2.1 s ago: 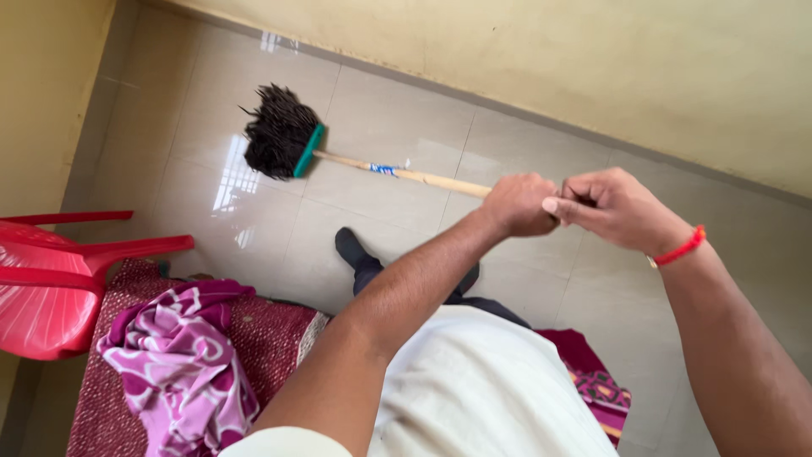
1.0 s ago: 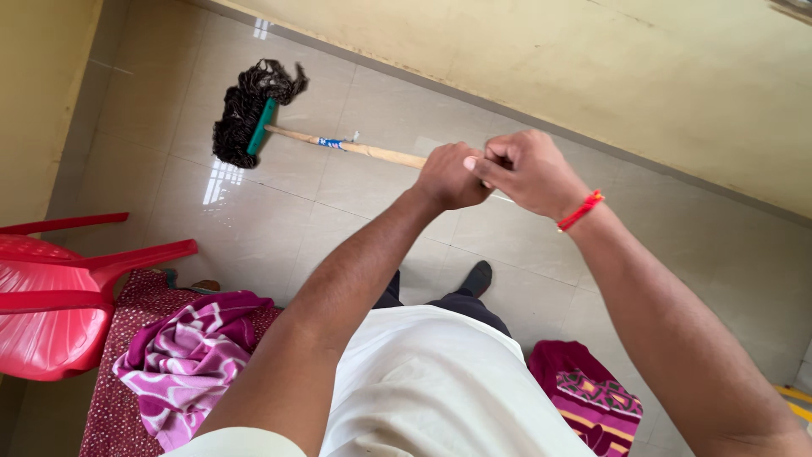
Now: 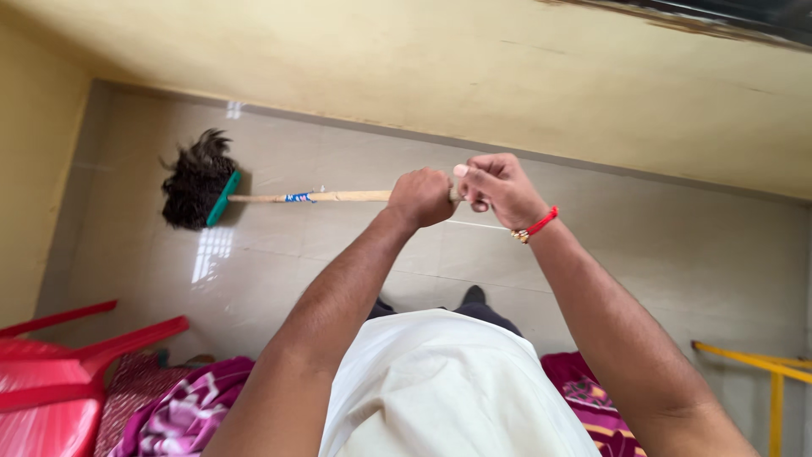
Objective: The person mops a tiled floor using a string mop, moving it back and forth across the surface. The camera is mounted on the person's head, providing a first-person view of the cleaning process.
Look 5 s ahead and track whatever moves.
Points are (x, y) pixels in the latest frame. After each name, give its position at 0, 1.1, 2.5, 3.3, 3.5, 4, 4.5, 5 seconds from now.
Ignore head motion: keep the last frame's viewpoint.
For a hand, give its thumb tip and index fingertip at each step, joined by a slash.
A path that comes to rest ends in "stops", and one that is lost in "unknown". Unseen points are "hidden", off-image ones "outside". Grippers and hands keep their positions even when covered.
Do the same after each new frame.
string mop with wooden handle: (298, 198) (474, 185) (185, 193) (411, 198) (458, 195) (437, 175) (357, 163) (257, 125)
left hand: (447, 199)/(442, 203) (572, 179)/(560, 184) (307, 219)/(308, 223) (563, 234)/(555, 238) (608, 242)/(599, 246) (563, 233)/(558, 235) (483, 195)/(481, 198) (377, 163)/(379, 169)
right hand: (461, 171)/(475, 194) (618, 145)/(634, 169) (281, 217)/(312, 225) (604, 213)/(624, 241) (658, 222)/(678, 251) (602, 218)/(623, 244) (492, 178)/(515, 202) (365, 148)/(382, 161)

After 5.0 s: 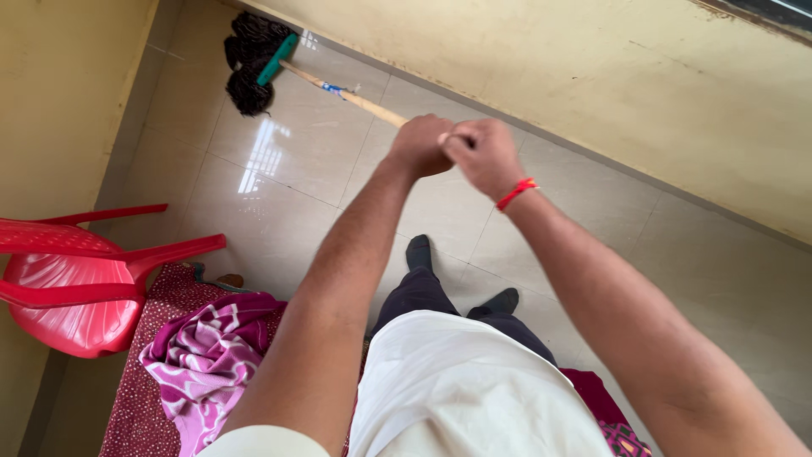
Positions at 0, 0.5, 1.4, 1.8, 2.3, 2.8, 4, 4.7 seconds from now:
string mop with wooden handle: (332, 89) (340, 142) (532, 228) (499, 208) (435, 179) (313, 142) (412, 190) (336, 160)
left hand: (445, 148)/(445, 154) (466, 204)/(463, 208) (628, 259)/(620, 262) (639, 235)/(630, 232) (619, 246)/(610, 243) (415, 201)/(415, 197) (579, 252)/(560, 249) (449, 193)/(447, 189)
right hand: (444, 137)/(459, 153) (466, 205)/(500, 221) (667, 263)/(712, 287) (689, 213)/(711, 247) (652, 212)/(661, 213) (415, 200)/(421, 195) (584, 243)/(594, 245) (441, 186)/(455, 187)

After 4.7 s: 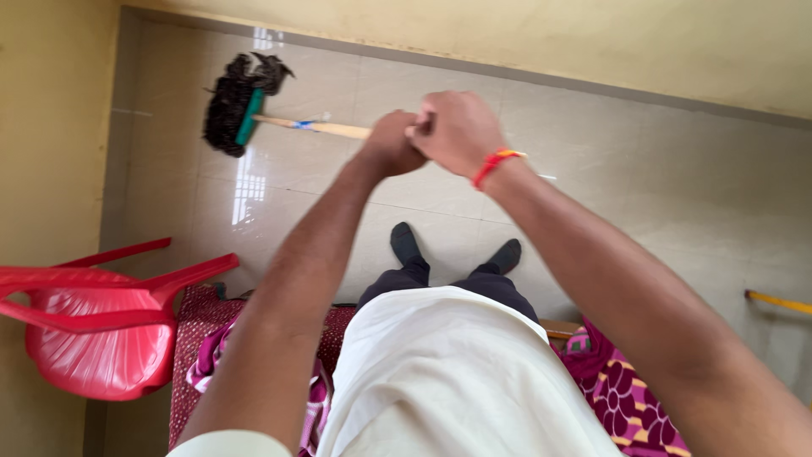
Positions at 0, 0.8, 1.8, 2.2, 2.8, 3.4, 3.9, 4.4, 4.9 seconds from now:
string mop with wooden handle: (304, 124) (404, 139) (504, 125) (422, 115) (308, 122) (456, 152) (565, 157) (549, 141) (438, 105)
left hand: (428, 144)/(426, 140) (562, 159)/(551, 163) (618, 140)/(604, 136) (527, 165)/(523, 163) (433, 152)/(433, 154) (573, 174)/(577, 174) (668, 198)/(668, 196) (649, 192)/(647, 190) (524, 136)/(517, 133)
right hand: (412, 130)/(426, 128) (582, 161)/(586, 151) (659, 109)/(671, 111) (562, 152)/(569, 151) (439, 126)/(449, 154) (767, 146)/(778, 199) outside (789, 193)/outside (579, 120)/(603, 144)

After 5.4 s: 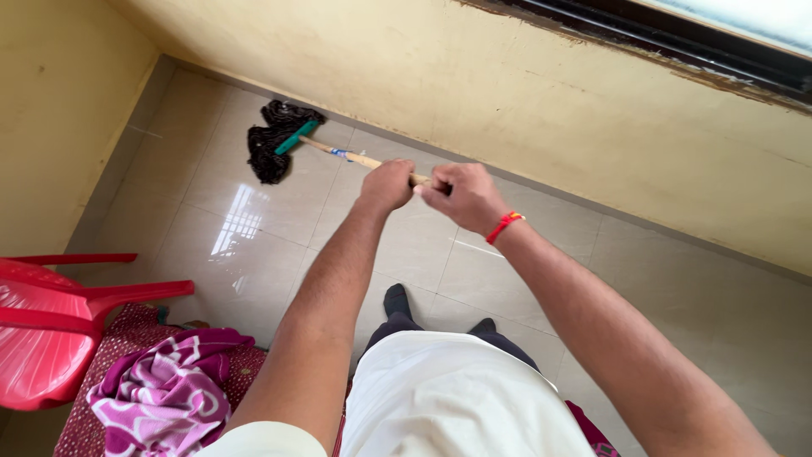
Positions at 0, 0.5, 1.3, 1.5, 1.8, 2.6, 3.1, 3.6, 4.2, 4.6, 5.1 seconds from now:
string mop with wooden handle: (339, 152) (390, 209) (518, 284) (511, 281) (479, 267) (254, 216) (303, 237) (453, 263) (465, 249) (395, 229) (273, 215)
left hand: (409, 184)/(408, 179) (500, 246)/(492, 240) (646, 309)/(634, 309) (634, 307)/(622, 306) (591, 292)/(580, 294) (335, 221)/(328, 213) (396, 250)/(388, 229) (600, 298)/(589, 291) (579, 282)/(572, 280) (466, 247)/(457, 243) (357, 235)/(349, 228)
right hand: (418, 191)/(446, 198) (541, 248)/(558, 267) (725, 335)/(772, 349) (705, 332)/(753, 343) (650, 315)/(697, 324) (316, 248)/(350, 245) (393, 275)/(422, 276) (621, 318)/(652, 325) (586, 290)/(620, 298) (460, 264)/(483, 262) (322, 253)/(337, 247)

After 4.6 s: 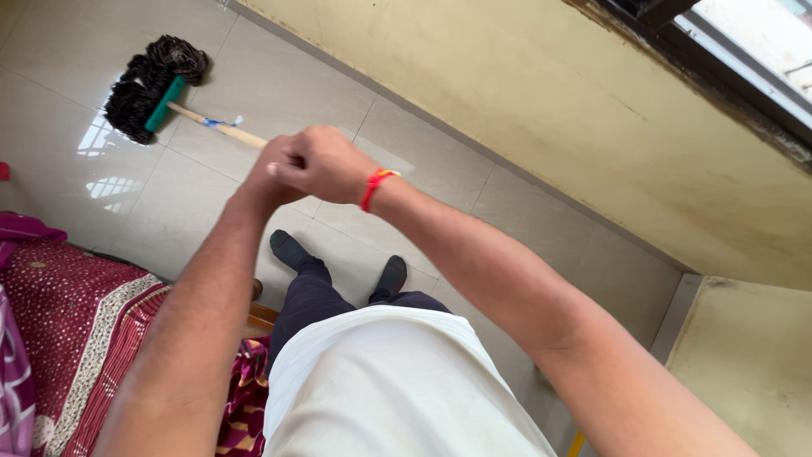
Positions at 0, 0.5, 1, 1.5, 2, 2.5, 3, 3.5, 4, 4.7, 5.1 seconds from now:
string mop with wooden handle: (213, 123) (62, 88) (5, 83) (83, 141) (227, 186) (266, 232) (270, 255) (237, 225) (116, 121) outside outside
left hand: (321, 168)/(311, 163) (201, 143)/(192, 134) (167, 114)/(156, 110) (223, 144)/(212, 155) (335, 182)/(322, 188) (366, 243)/(352, 271) (403, 292)/(394, 315) (353, 261)/(346, 278) (217, 162)/(209, 183) (152, 115)/(139, 130) (190, 127)/(185, 124)
right hand: (275, 166)/(309, 170) (108, 135)/(138, 134) (93, 140)/(130, 139) (158, 206)/(188, 187) (309, 231)/(317, 218) (343, 232)/(299, 216) (339, 266)/(337, 265) (303, 239)/(304, 239) (201, 176)/(202, 174) (141, 98)/(112, 89) (80, 118)/(89, 125)

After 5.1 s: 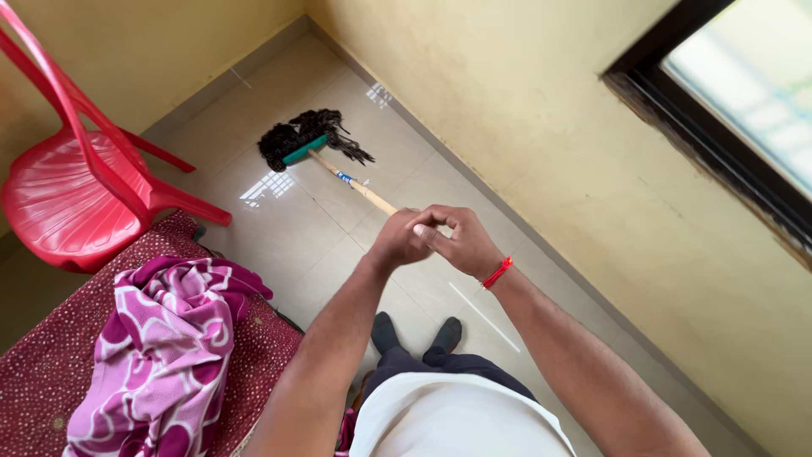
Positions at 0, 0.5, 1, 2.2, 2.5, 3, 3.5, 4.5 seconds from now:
string mop with wooden handle: (344, 178) (441, 231) (532, 314) (514, 253) (480, 219) (500, 267) (579, 371) (548, 334)
left hand: (437, 238)/(435, 234) (550, 297)/(539, 296) (618, 393)/(608, 386) (568, 325)/(560, 322) (508, 287)/(503, 285) (551, 330)/(544, 327) outside (618, 434)/(611, 432)
right hand: (417, 229)/(413, 232) (589, 284)/(596, 312) (692, 403)/(694, 434) (635, 318)/(639, 333) (557, 293)/(563, 301) (599, 353)/(593, 346) outside outside

